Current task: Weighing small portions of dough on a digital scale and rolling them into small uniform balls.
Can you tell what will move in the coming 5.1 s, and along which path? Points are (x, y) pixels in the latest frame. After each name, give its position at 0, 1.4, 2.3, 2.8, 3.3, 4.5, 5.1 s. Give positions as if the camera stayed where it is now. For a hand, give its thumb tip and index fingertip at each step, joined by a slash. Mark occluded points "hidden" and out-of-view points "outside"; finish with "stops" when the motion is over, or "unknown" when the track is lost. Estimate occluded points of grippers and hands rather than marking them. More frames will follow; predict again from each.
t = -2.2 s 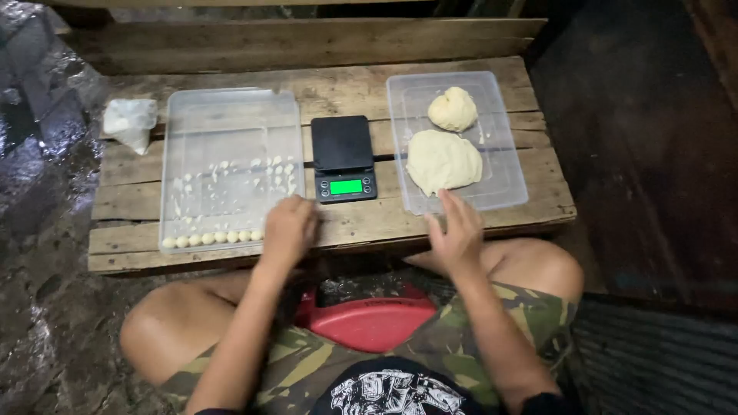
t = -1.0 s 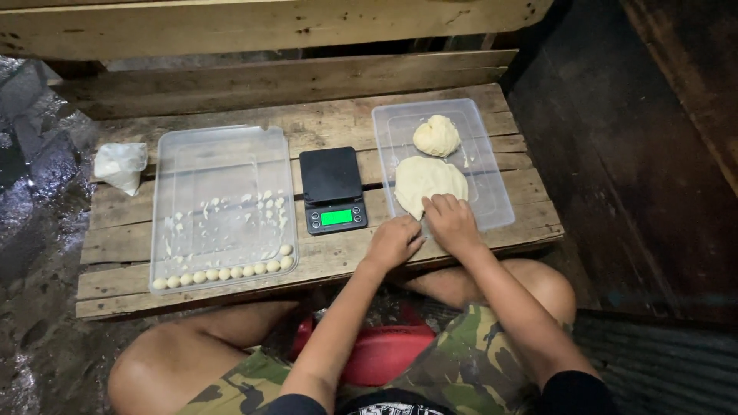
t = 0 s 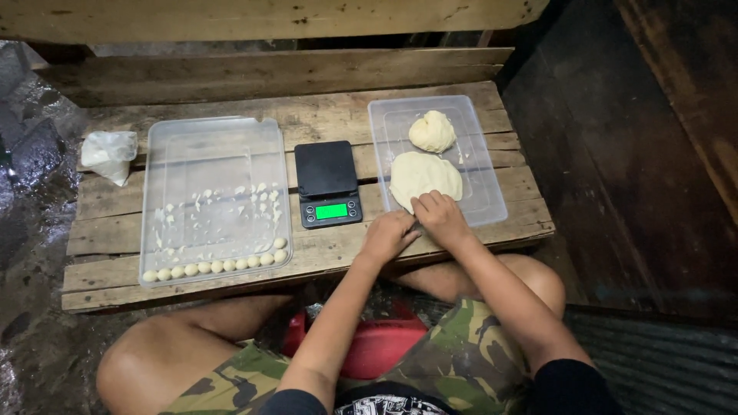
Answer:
small dough portion: hidden (365, 232) (367, 245) (313, 148) (314, 165) (314, 165) (321, 170)
left hand: (418, 233)/(410, 229) (358, 232)/(357, 233) (366, 243)/(362, 241) (317, 158)/(314, 159) (309, 235)/(309, 237) (285, 207)/(281, 188) (314, 174)/(314, 161)
right hand: (415, 207)/(415, 202) (393, 253)/(403, 228) (374, 248)/(375, 241) (391, 239)/(393, 223) (403, 232)/(407, 218) (427, 212)/(434, 203) (431, 209)/(437, 204)

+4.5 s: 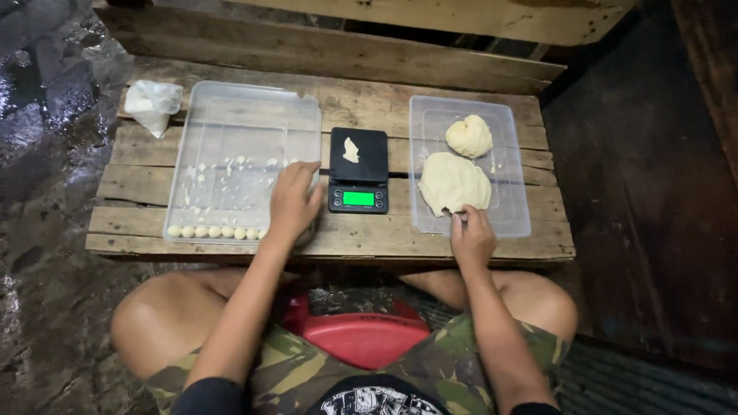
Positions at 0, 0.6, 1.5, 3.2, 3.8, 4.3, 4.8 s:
left hand: (319, 185)/(320, 167) (348, 159)/(350, 146) (394, 285)/(397, 261) (392, 278)/(406, 267) (394, 279)/(394, 250) (386, 295)/(391, 267) (361, 301)/(381, 278)
right hand: (455, 215)/(464, 207) (460, 214)/(467, 209) (421, 326)/(445, 246) (393, 304)/(411, 254) (399, 278)/(417, 261) (374, 294)/(391, 250) (374, 314)/(386, 259)

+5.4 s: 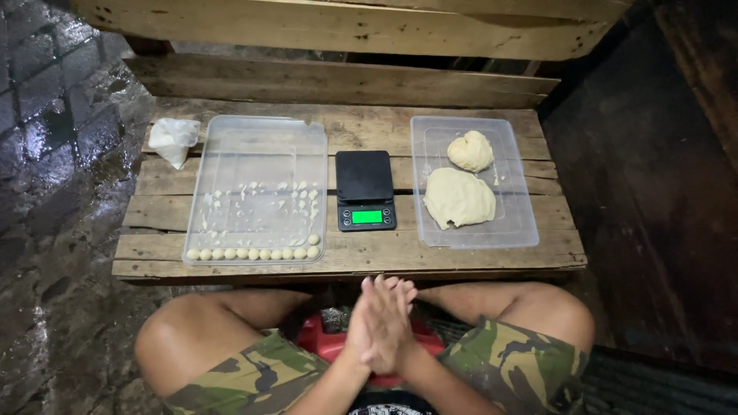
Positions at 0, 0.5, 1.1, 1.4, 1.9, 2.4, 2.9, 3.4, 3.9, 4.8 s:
small dough portion: hidden (321, 277) (308, 253) (302, 242) hidden hidden hidden hidden (302, 244) (302, 244)
left hand: (365, 284)/(384, 279) (332, 281)/(325, 267) (302, 241)/(301, 235) (296, 247)/(300, 239) (300, 243)/(309, 234) (301, 246)/(312, 244) (299, 247)/(309, 234) (314, 250)/(321, 237) (432, 277)/(424, 275) (449, 244)/(440, 242)
right hand: (367, 355)/(366, 299) (394, 294)/(401, 257) (385, 288)/(391, 259) (385, 287)/(390, 258) (383, 286)/(389, 258) (382, 284)/(390, 258) (380, 282)/(388, 259) (393, 273)/(400, 251) (462, 221)/(459, 207) (466, 223)/(463, 214)

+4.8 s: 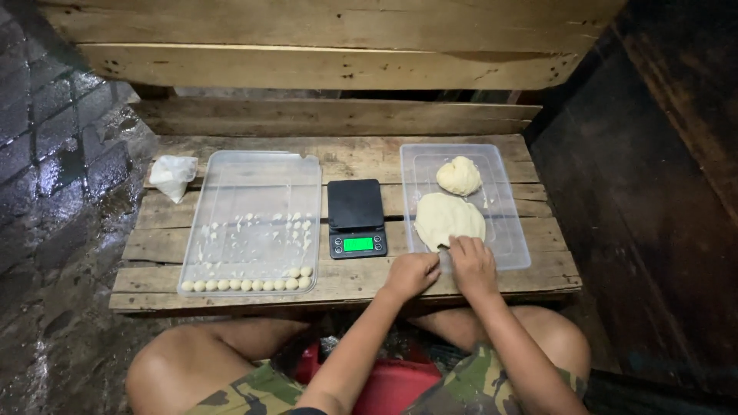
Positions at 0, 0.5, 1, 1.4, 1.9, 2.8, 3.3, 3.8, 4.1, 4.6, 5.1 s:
small dough portion: hidden hidden hidden hidden (464, 251) (418, 270) (394, 285) (390, 291) (393, 293) (392, 282) (341, 235)
left hand: (439, 270)/(431, 268) (438, 272)/(432, 269) (439, 271)/(430, 269) (439, 271)/(431, 268) (439, 269)/(432, 268) (409, 272)/(407, 270) (404, 289)/(401, 285) (391, 291)/(388, 282) (386, 290)/(385, 287) (390, 291)/(388, 288) (348, 242)/(344, 237)
right hand: (454, 248)/(451, 240) (449, 251)/(452, 237) (449, 247)/(449, 245) (452, 248)/(450, 243) (461, 255)/(463, 249) (412, 276)/(444, 251) (406, 278)/(407, 278) (400, 284)/(410, 262) (397, 285)/(409, 262) (394, 291)/(429, 254) (406, 281)/(431, 252)

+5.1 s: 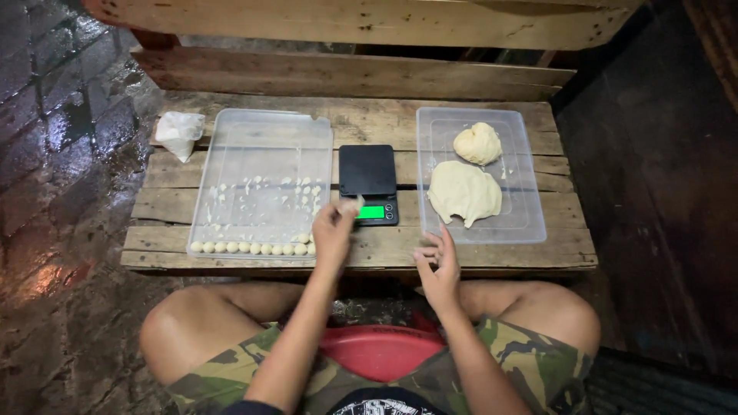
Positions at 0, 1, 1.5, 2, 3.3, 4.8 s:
small dough portion: (353, 204) (367, 179) (367, 179) (371, 180) (390, 267) (401, 215)
left hand: (360, 211)/(356, 206) (383, 298)/(381, 305) (361, 233)/(359, 230) (368, 183)/(363, 179) (394, 262)/(394, 260) (397, 212)/(391, 210)
right hand: (418, 253)/(445, 225) (419, 252)/(429, 242) (435, 244)/(433, 243) (431, 247)/(430, 242) (440, 249)/(436, 247) (427, 227)/(427, 216)

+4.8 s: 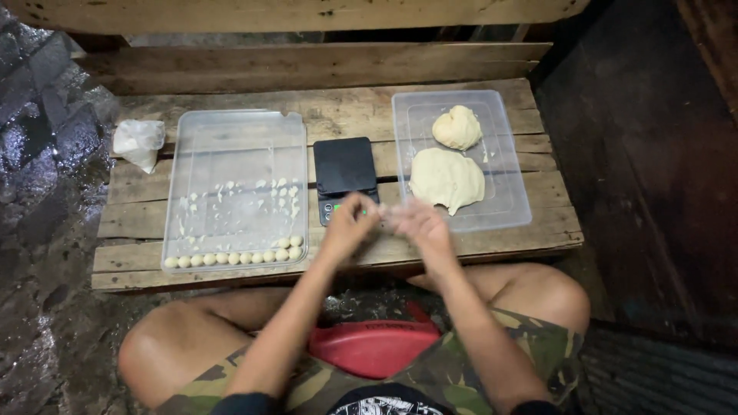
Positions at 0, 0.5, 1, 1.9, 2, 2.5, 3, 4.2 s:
small dough portion: (382, 212) (372, 235) (342, 171) (343, 171) (343, 171) (343, 171) (343, 171) (350, 169)
left hand: (378, 209)/(372, 207) (353, 263)/(358, 257) (371, 275)/(369, 263) (384, 287)/(384, 279) (385, 289)/(385, 281) (384, 290)/(384, 282) (380, 284)/(382, 276) (344, 173)/(345, 155)
right hand: (410, 223)/(408, 211) (375, 227)/(378, 219) (350, 162)/(353, 161) (411, 259)/(412, 258) (412, 253)/(410, 254) (411, 245)/(409, 241) (405, 245)/(405, 242) (402, 248)/(402, 242)

